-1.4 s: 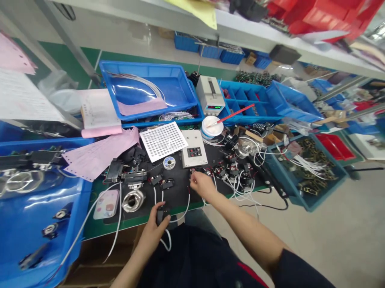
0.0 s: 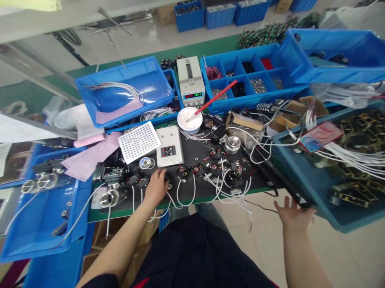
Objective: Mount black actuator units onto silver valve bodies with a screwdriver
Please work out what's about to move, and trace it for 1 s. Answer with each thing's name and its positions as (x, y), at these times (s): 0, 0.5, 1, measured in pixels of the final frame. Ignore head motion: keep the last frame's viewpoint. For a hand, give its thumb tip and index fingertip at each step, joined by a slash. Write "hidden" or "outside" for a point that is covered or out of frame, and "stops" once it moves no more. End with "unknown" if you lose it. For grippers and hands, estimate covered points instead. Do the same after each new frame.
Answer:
black electric screwdriver: (291, 187) (265, 196) (200, 216)
black actuator with green circuit board and white cable: (165, 182) (156, 191) (147, 199)
black actuator with white cable: (183, 172) (167, 179) (171, 183)

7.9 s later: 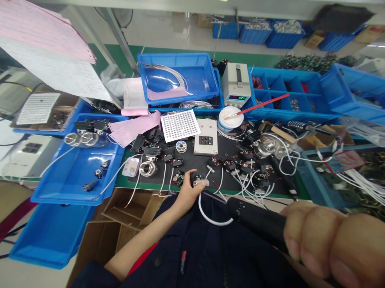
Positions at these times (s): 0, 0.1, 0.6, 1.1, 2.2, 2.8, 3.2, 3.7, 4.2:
black electric screwdriver: hidden (284, 230) (364, 210) (301, 184) (301, 192) stops
black actuator with white cable: (196, 178) (195, 178) (197, 178) (218, 183) (176, 188) (181, 199) (191, 209) (200, 210) (197, 213)
small silver valve body: (202, 183) (202, 182) (199, 180) (219, 187) (190, 192) (195, 206) (208, 216) (217, 217) (211, 220)
left hand: (204, 182)/(197, 171) (204, 182)/(197, 171) (202, 176)/(194, 170) (225, 183)/(211, 174) (184, 198)/(181, 178) (187, 210)/(187, 188) (197, 215)/(198, 200) (206, 212)/(207, 197) (202, 219)/(206, 205)

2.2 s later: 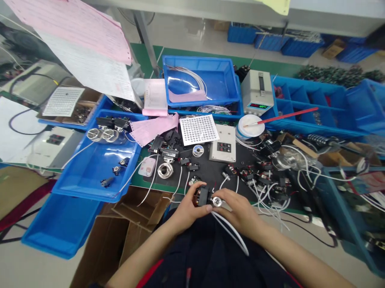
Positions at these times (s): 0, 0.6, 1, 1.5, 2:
black actuator with white cable: (202, 196) (208, 208) (219, 220) (228, 222) (225, 224)
small silver valve body: (217, 202) (223, 216) (238, 230) (247, 231) (240, 234)
left hand: (212, 207)/(205, 186) (217, 220)/(212, 196) (228, 227)/(223, 210) (237, 225)/(232, 208) (233, 232)/(231, 216)
right hand: (215, 208)/(213, 200) (221, 221)/(218, 211) (235, 235)/(230, 226) (244, 234)/(240, 227) (239, 242)/(235, 231)

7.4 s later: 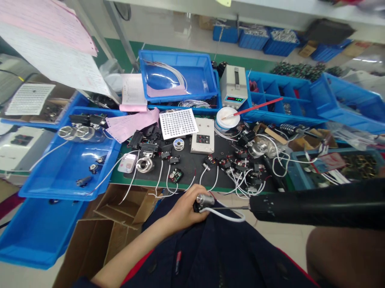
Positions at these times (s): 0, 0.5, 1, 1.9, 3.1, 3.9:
black actuator with white cable: (199, 205) (202, 197) (219, 194) (188, 160) hidden (189, 160)
small silver valve body: (206, 201) (204, 193) (219, 190) (228, 168) (98, 163) (98, 163)
left hand: (207, 212)/(210, 199) (208, 200)/(208, 189) (223, 195)/(226, 188) (189, 165)/(193, 165) (134, 215)/(139, 209) (213, 167)/(213, 164)

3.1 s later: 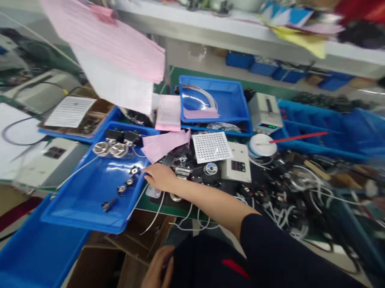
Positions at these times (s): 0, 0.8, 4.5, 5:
black electric screwdriver: (343, 236) (343, 236) outside hidden
black actuator with silver valve and white cable: hidden (249, 192) (252, 234) (254, 234)
left hand: (176, 257)/(178, 247) (251, 198)/(251, 194) (266, 245)/(249, 228) (268, 244)/(250, 227)
right hand: (150, 177)/(147, 173) (365, 265)/(345, 257) unknown

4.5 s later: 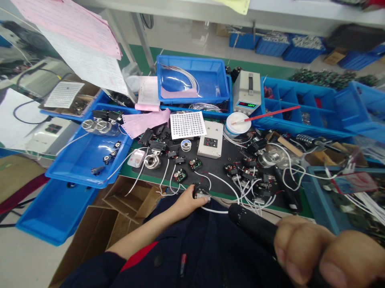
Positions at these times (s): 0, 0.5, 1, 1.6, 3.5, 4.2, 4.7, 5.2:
black electric screwdriver: (280, 238) hidden hidden (272, 235) hidden hidden (272, 233) (371, 244)
black actuator with silver valve and white cable: (201, 193) (202, 193) (201, 191) (202, 191) (201, 187) stops
left hand: (208, 199)/(202, 190) (209, 198)/(203, 188) (209, 197)/(203, 187) (209, 197)/(203, 188) (206, 190)/(203, 185) (206, 189)/(202, 184) (208, 190)/(203, 184) (209, 183)/(201, 180)

